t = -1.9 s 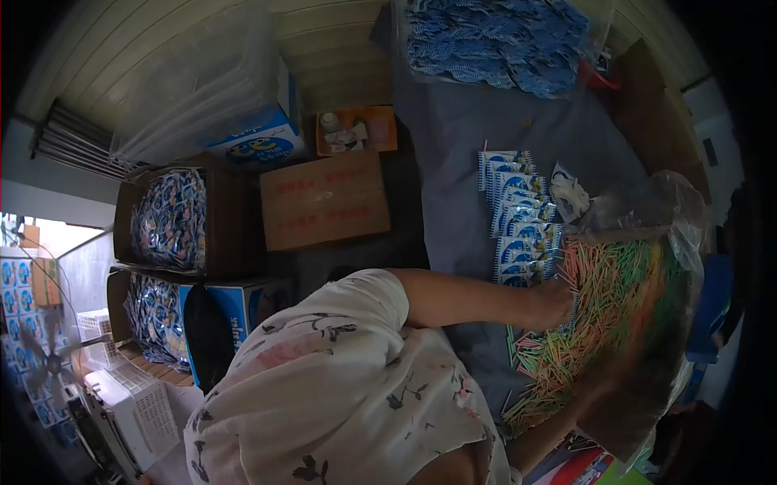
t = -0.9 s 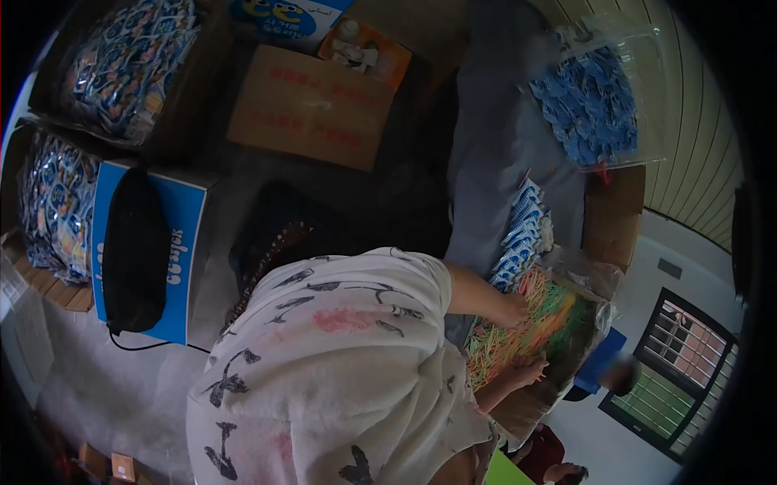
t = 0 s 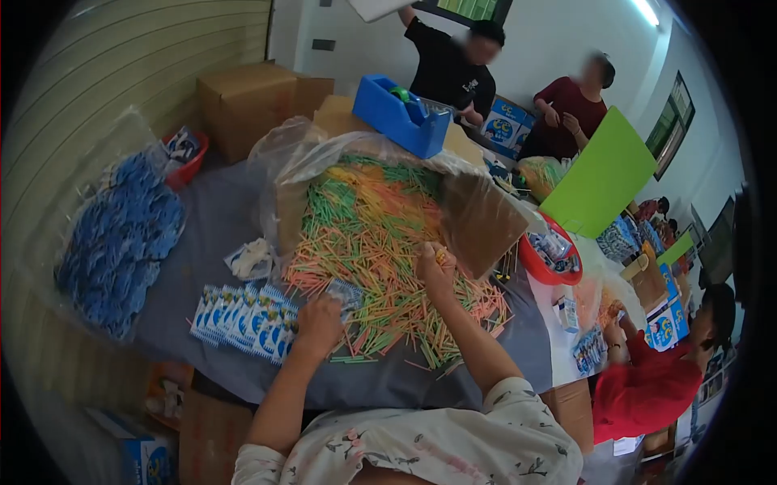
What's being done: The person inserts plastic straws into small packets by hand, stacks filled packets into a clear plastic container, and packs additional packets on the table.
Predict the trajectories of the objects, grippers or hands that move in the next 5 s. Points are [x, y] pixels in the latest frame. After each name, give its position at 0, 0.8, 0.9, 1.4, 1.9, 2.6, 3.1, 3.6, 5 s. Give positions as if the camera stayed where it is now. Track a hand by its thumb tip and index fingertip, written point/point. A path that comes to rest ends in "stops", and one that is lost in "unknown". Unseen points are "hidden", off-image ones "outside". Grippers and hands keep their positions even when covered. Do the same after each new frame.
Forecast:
blue and white packet: [344, 298] [342, 310] [346, 285] [356, 294] [373, 303] [364, 294] [359, 293] [358, 278] [350, 307]
bunch of yellow straws: [441, 256] [417, 251] [428, 245] [425, 254] [421, 266] [381, 272] [371, 275] hidden hidden
left hand: [331, 315]/[332, 314] [331, 308]/[331, 305] [332, 299]/[332, 295] [356, 314]/[356, 310] [359, 312]/[356, 307] [358, 305]/[356, 298] [351, 303]/[349, 297] [353, 295]/[351, 288] [345, 315]/[342, 308]
right hand: [420, 245]/[412, 251] [409, 243]/[405, 257] [416, 235]/[408, 249] [407, 242]/[393, 251] [429, 238]/[407, 246] [395, 241]/[364, 255] [370, 255]/[349, 271] [377, 246]/[358, 227] [401, 245]/[401, 240]

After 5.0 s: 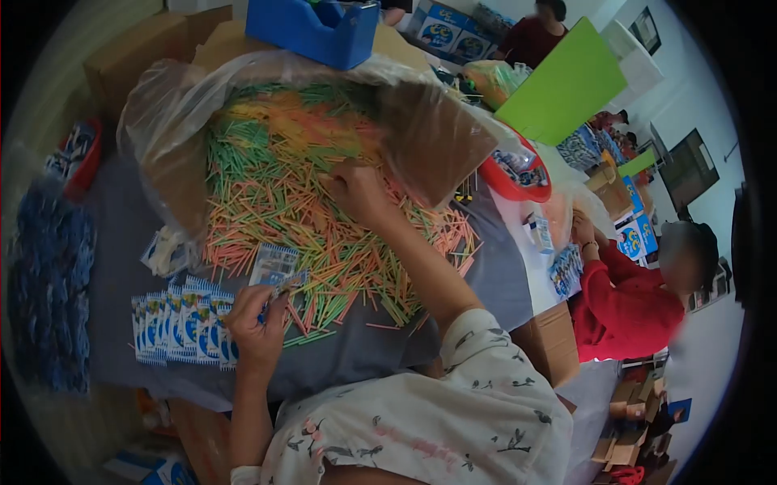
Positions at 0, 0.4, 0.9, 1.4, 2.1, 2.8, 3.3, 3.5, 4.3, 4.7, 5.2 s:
blue and white packet: [284, 286] [285, 289] [259, 311] [272, 312] [270, 325] [263, 344] [252, 346] [254, 347] [255, 345] [242, 354] [240, 336]
a few yellow straws: [330, 177] [285, 250] [274, 291] [279, 300] hidden hidden hidden hidden hidden hidden hidden
left hand: [280, 297]/[275, 289] [275, 304]/[267, 297] [263, 321]/[254, 313] [272, 324]/[264, 314] [275, 330]/[270, 328] [276, 342]/[269, 333] [265, 346]/[259, 335] [268, 346]/[262, 337] [265, 354]/[258, 347] [255, 353]/[248, 348] [245, 346]/[234, 344]
right hand: [333, 184]/[333, 177] [280, 265]/[262, 236] [277, 300]/[261, 290] [284, 293]/[275, 283] [281, 311]/[278, 306] [278, 344]/[269, 337] [270, 347]/[255, 339] [278, 347]/[261, 346] [259, 332]/[233, 333] [247, 365]/[244, 350] [271, 340]/[257, 328]

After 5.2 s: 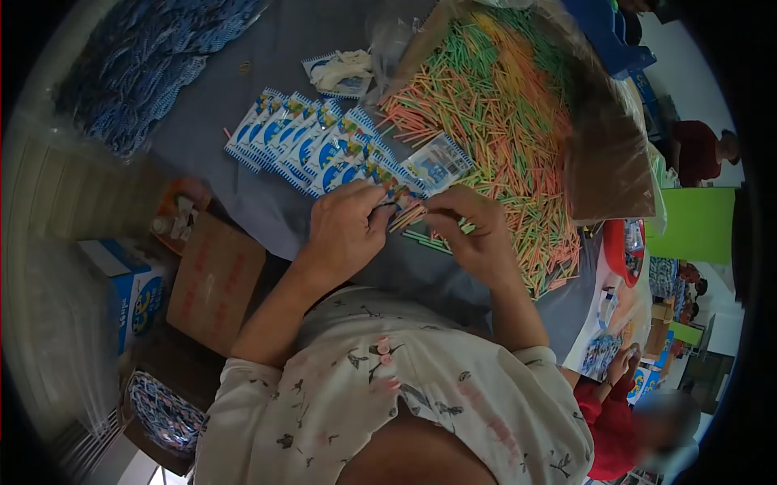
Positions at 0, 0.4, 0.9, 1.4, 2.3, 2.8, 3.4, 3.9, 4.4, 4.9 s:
blue and white packet: [396, 196] [367, 198] [360, 192] [362, 189] [362, 190] hidden hidden hidden hidden hidden
stack of blue and white packets: [316, 148] [320, 151] [320, 153] [320, 153] [329, 183] [340, 190] [335, 191] [332, 188] [331, 185] [207, 26]
left hand: [386, 209]/[377, 200] [274, 114]/[245, 97] [308, 118]/[269, 118] [320, 132]/[285, 96] [325, 205]/[288, 132] [318, 222]/[229, 110] [302, 194]/[284, 149] [307, 221]/[262, 132] [291, 204]/[284, 152] [150, 43]/outside
right hand: [432, 221]/[430, 201] [376, 217]/[379, 196] [369, 206]/[376, 179] [368, 203]/[380, 170] [353, 215]/[376, 152] [350, 209]/[341, 116] [330, 210]/[333, 129] [344, 204]/[326, 106] [330, 195]/[291, 137] [211, 25]/outside

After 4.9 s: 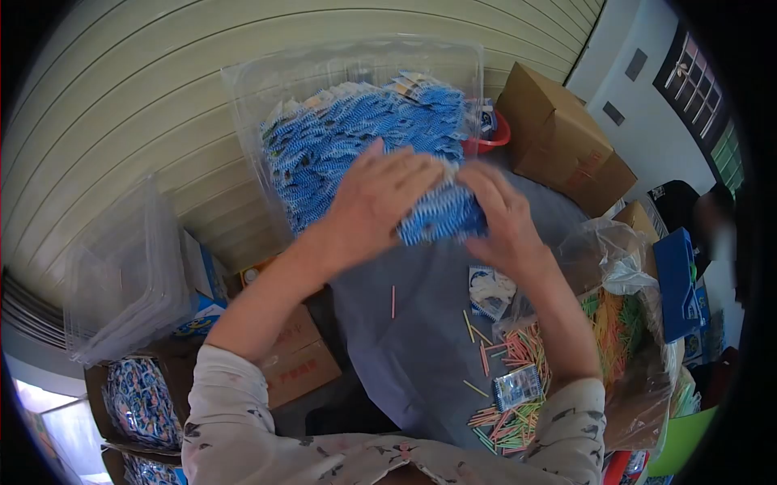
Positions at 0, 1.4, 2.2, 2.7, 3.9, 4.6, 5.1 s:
stack of blue and white packets: [439, 209] [363, 89] hidden hidden hidden hidden hidden
left hand: [415, 209]/[438, 168] [354, 110]/[343, 72] [363, 94]/[338, 53] [388, 99]/[389, 69] [262, 178]/[264, 163] [375, 90]/[363, 68] [348, 237]/[352, 204]
right hand: [461, 235]/[459, 176] [388, 100]/[375, 68] [390, 193]/[384, 166] [389, 202]/[385, 176] [382, 188]/[378, 162] [382, 185]/[380, 161] [380, 179]/[377, 157]

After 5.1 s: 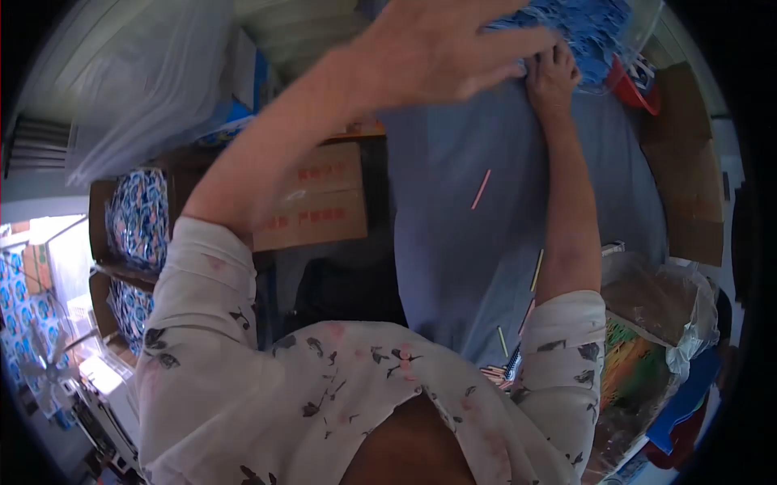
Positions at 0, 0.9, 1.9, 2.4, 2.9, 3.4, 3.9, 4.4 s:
left hand: [486, 90]/[520, 50] [322, 242]/[321, 238] [330, 288]/[324, 278] [294, 291]/[305, 288] [338, 255]/[341, 252] [370, 233]/[369, 229] [362, 250]/[364, 238] [381, 209]/[391, 200]
right hand: [522, 52]/[534, 27] [502, 224]/[505, 204] [458, 414]/[460, 411] [451, 415]/[462, 406] [457, 411]/[467, 403] [459, 409]/[466, 401] [457, 415]/[464, 408] [457, 415]/[465, 409]

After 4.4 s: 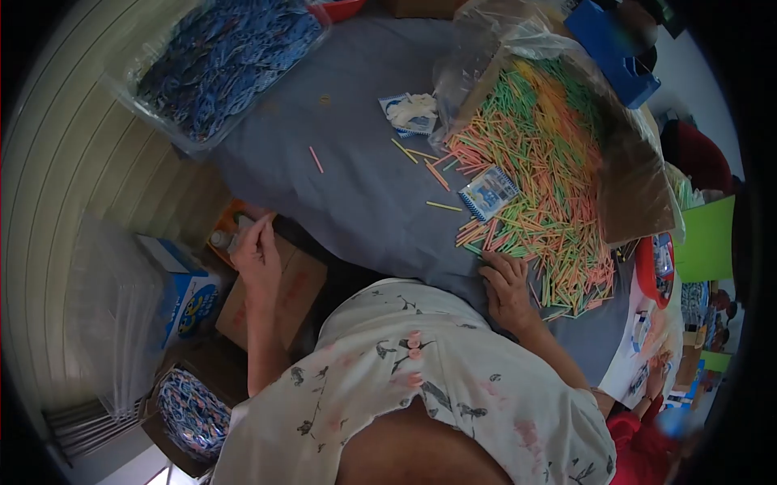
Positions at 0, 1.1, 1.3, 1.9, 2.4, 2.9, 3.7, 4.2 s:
crumpled white glove: [413, 110] [421, 107] [419, 103] hidden hidden hidden [390, 105] [390, 105]
left hand: [269, 226]/[269, 217] [408, 116]/[403, 113] [413, 116]/[408, 110] [477, 95]/[467, 84] [451, 70]/[446, 67] [457, 84]/[446, 81] [401, 184]/[401, 172] [486, 220]/[494, 214]
right hand: [489, 284]/[482, 272] [487, 288]/[484, 272] [530, 241]/[528, 233] [636, 183]/[645, 174] [651, 206]/[668, 210] [654, 215]/[669, 223] [594, 265]/[594, 257] [592, 267]/[593, 259]

